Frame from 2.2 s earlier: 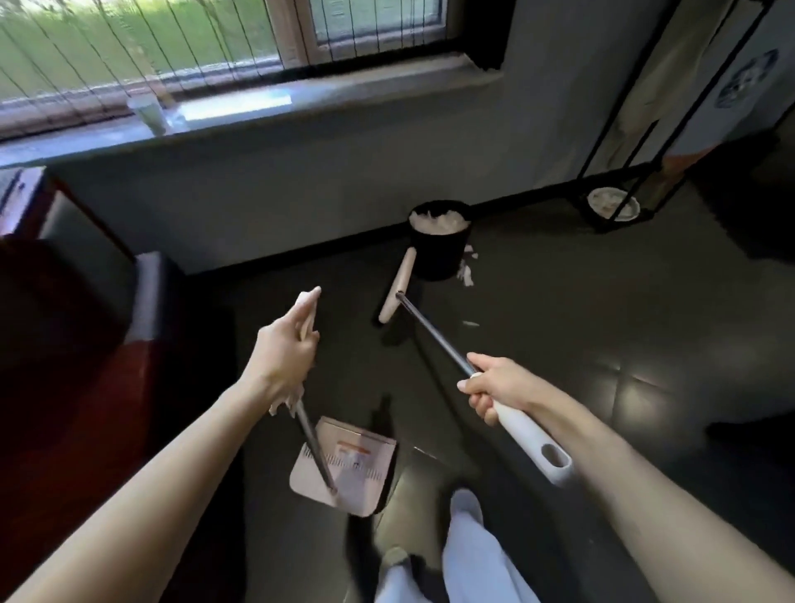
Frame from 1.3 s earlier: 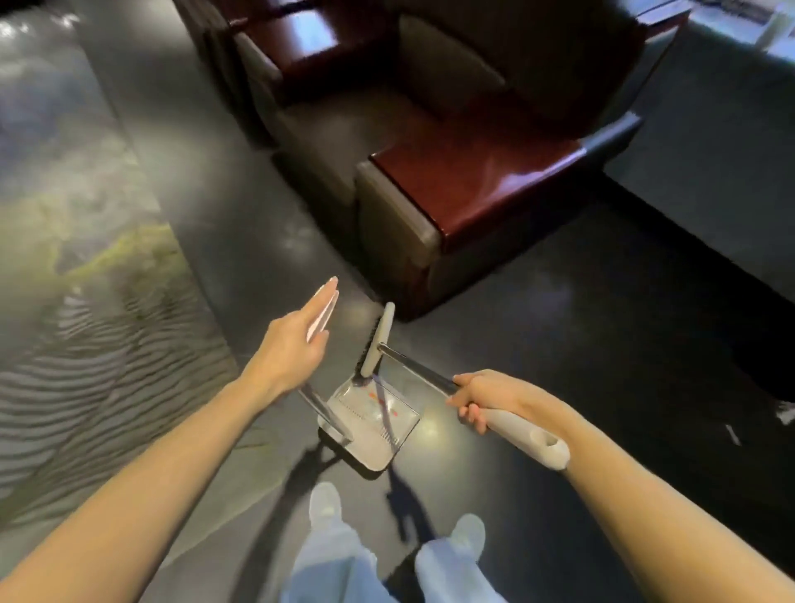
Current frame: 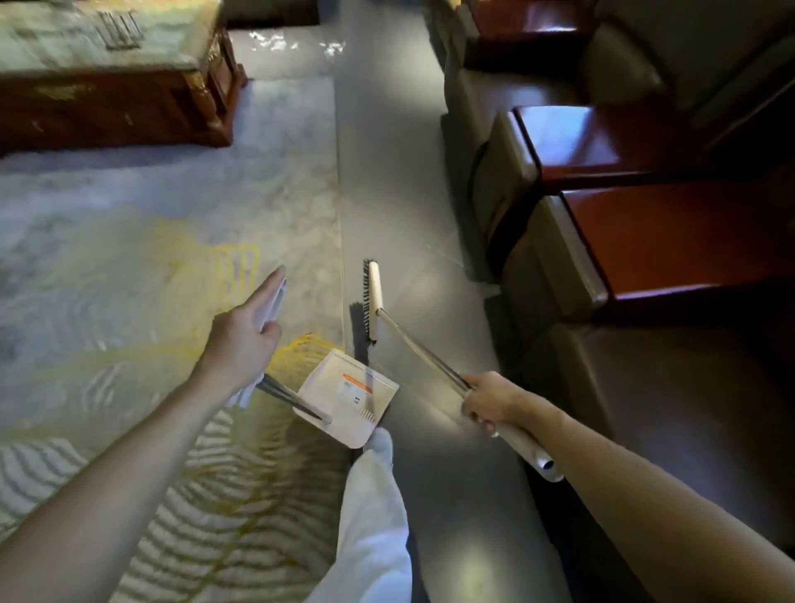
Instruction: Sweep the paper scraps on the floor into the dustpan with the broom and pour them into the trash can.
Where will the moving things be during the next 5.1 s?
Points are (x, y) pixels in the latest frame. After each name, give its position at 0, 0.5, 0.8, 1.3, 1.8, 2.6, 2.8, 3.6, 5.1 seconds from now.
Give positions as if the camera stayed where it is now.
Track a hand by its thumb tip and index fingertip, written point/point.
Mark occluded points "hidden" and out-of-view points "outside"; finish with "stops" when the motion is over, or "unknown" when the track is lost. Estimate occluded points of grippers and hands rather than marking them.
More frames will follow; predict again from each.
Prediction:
broom with white grip and metal shaft: (435, 361) (418, 128) (411, 43) outside outside outside outside outside outside
long-handled beige dustpan: (345, 398) (350, 143) (357, 46) outside outside outside outside outside outside
left hand: (269, 321)/(276, 266) (308, 88)/(314, 53) (320, 5)/outside outside outside outside outside outside outside
right hand: (469, 410)/(454, 398) (433, 152)/(433, 144) (427, 57)/(422, 57) outside outside outside outside outside outside

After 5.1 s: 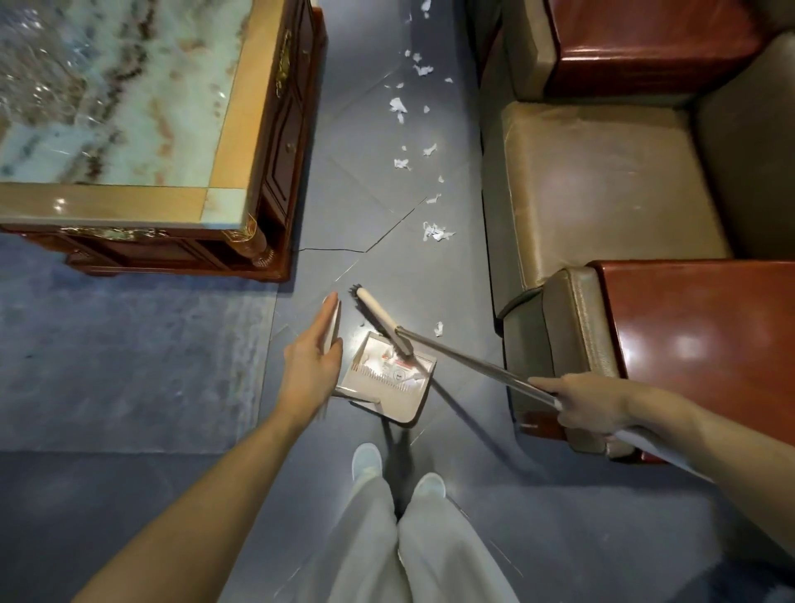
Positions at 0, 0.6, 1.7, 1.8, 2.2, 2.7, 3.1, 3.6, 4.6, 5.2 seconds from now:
broom with white grip and metal shaft: (478, 364) (440, 360) (327, 380) (325, 378) (330, 430) (269, 530) outside (256, 581) (480, 126) (499, 150)
long-handled beige dustpan: (388, 378) (341, 352) (240, 401) (239, 409) (231, 529) outside outside outside (404, 143) (450, 117)
left hand: (337, 339)/(330, 289) (306, 315)/(306, 264) (184, 385)/(174, 333) (182, 398)/(171, 346) (156, 524)/(116, 493) outside outside outside (381, 125)/(381, 74) (411, 111)/(414, 62)
right hand: (561, 409)/(516, 379) (480, 410)/(463, 387) (397, 403)/(367, 383) (400, 404)/(367, 379) (385, 477)/(369, 442) (328, 569)/(323, 536) outside outside/(309, 583) (520, 160)/(514, 165) (551, 167)/(531, 169)

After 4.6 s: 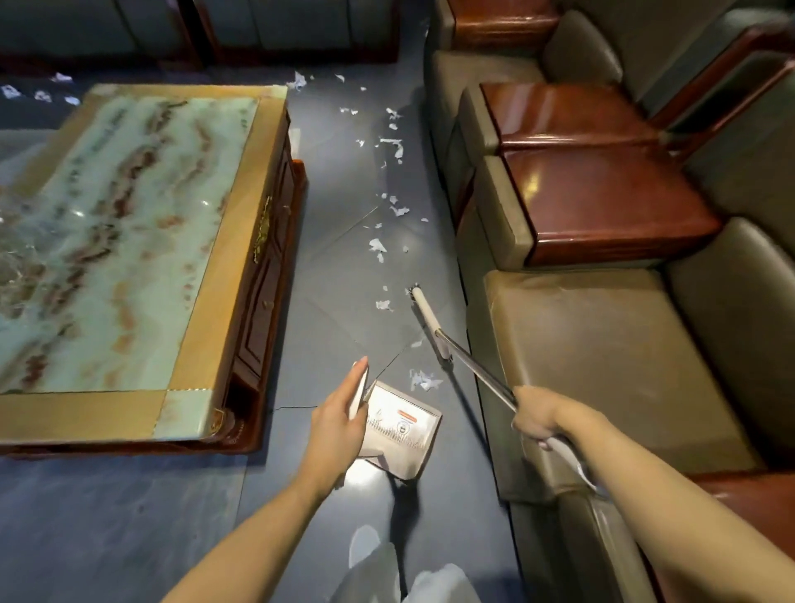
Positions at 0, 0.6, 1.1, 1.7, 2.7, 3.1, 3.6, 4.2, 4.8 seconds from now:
broom with white grip and metal shaft: (478, 370) (498, 376) (511, 314) (457, 229) (455, 252) (456, 252) (479, 215) (461, 164) (408, 174)
long-handled beige dustpan: (397, 430) (445, 370) (445, 331) (394, 246) (388, 230) (396, 222) (414, 203) (404, 174) (364, 143)
left hand: (369, 398)/(368, 355) (400, 359)/(402, 314) (401, 312)/(397, 268) (353, 227)/(353, 185) (367, 217)/(377, 176) (375, 208)/(383, 168) (391, 181)/(397, 147) (371, 155)/(372, 122) (336, 123)/(334, 95)
right hand: (529, 422)/(522, 419) (561, 410)/(536, 398) (565, 346)/(542, 335) (488, 248)/(482, 251) (489, 272)/(489, 273) (496, 267)/(490, 269) (498, 239)/(500, 241) (486, 173)/(481, 178) (440, 176)/(435, 182)

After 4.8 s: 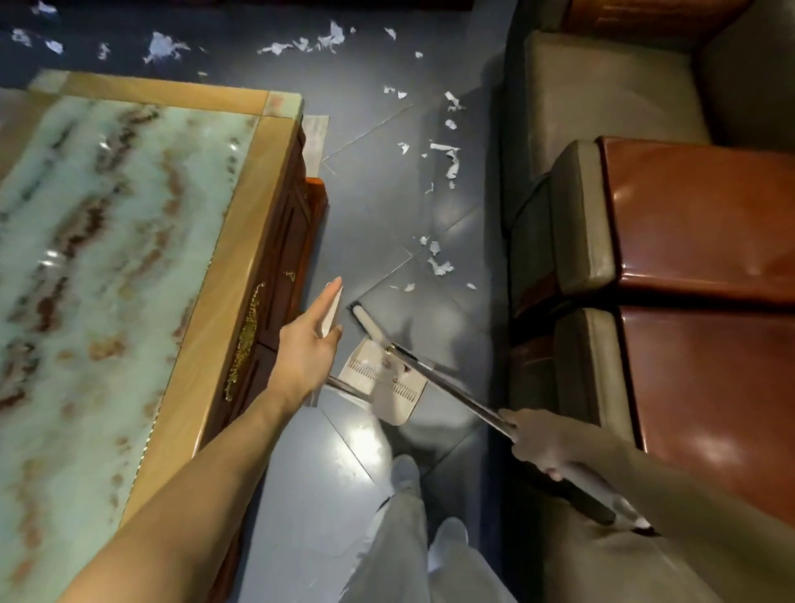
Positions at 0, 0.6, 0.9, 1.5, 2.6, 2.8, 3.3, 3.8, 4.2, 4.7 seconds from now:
broom with white grip and metal shaft: (457, 394) (492, 261) (483, 205) (489, 266) (526, 184) (522, 118) (513, 39) (519, 42) outside (435, 27)
long-handled beige dustpan: (381, 380) (388, 293) (401, 234) (401, 236) (438, 162) (438, 106) (457, 48) (473, 5) outside (398, 5)
left hand: (337, 325)/(337, 273) (343, 251)/(340, 202) (356, 219)/(355, 172) (362, 217)/(366, 167) (391, 127)/(395, 83) (398, 79)/(401, 31) (420, 24)/outside outside outside outside
right hand: (514, 440)/(501, 416) (541, 301)/(528, 279) (517, 227)/(511, 221) (561, 303)/(530, 274) (573, 213)/(550, 198) (564, 144)/(547, 130) (546, 54)/(532, 48) (568, 43)/(538, 52) outside/(534, 3) (469, 33)/(461, 45)

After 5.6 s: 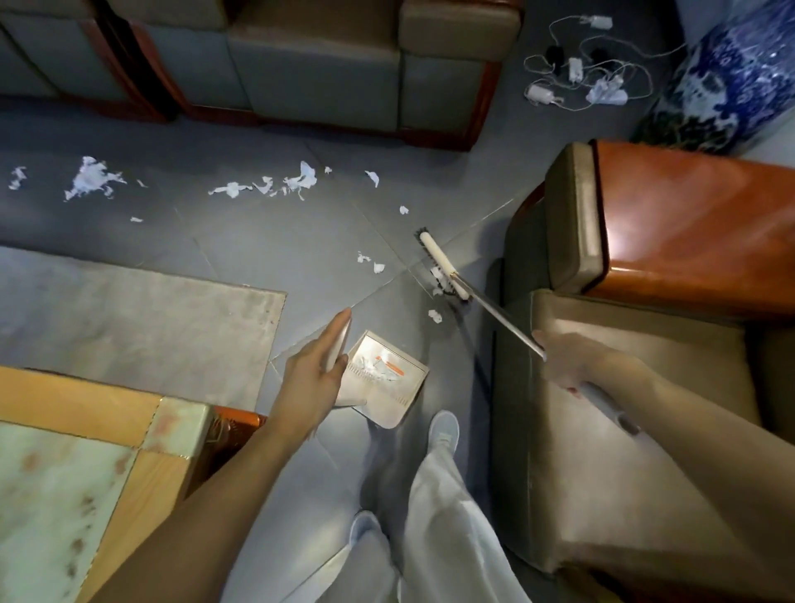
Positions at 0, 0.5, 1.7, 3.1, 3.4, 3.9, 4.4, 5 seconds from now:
broom with white grip and metal shaft: (509, 326) (496, 314) (432, 163) (427, 8) outside outside outside outside
long-handled beige dustpan: (381, 379) (433, 293) (376, 158) (401, 11) outside outside outside outside
left hand: (347, 351)/(346, 306) (390, 267)/(390, 222) (338, 145)/(326, 101) (371, 21)/outside outside outside outside outside
right hand: (554, 372)/(536, 330) (542, 341)/(525, 325) (478, 170)/(448, 164) outside/(433, 2) outside outside outside outside

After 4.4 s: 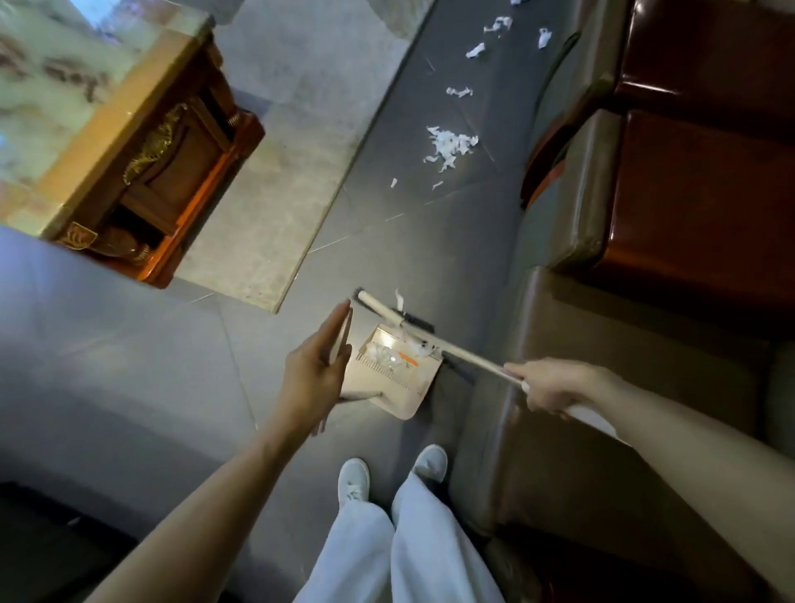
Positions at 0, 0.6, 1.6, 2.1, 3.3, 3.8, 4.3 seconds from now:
broom with white grip and metal shaft: (472, 358) (472, 447) (310, 549) (434, 266) (487, 5) (442, 47) (442, 16)
long-handled beige dustpan: (393, 370) (331, 447) (191, 500) (316, 240) outside outside outside
clump of shredded white paper: (450, 145) (450, 145) (450, 145) (450, 145) (450, 145) outside outside
left hand: (347, 344)/(342, 296) (287, 401)/(286, 363) (161, 427)/(153, 388) (276, 190)/(275, 135) outside outside outside
right hand: (539, 397)/(508, 370) (530, 531)/(512, 455) outside/(336, 549) (447, 310)/(453, 273) (520, 19)/(510, 32) (473, 52)/(461, 52) (468, 23)/(460, 20)

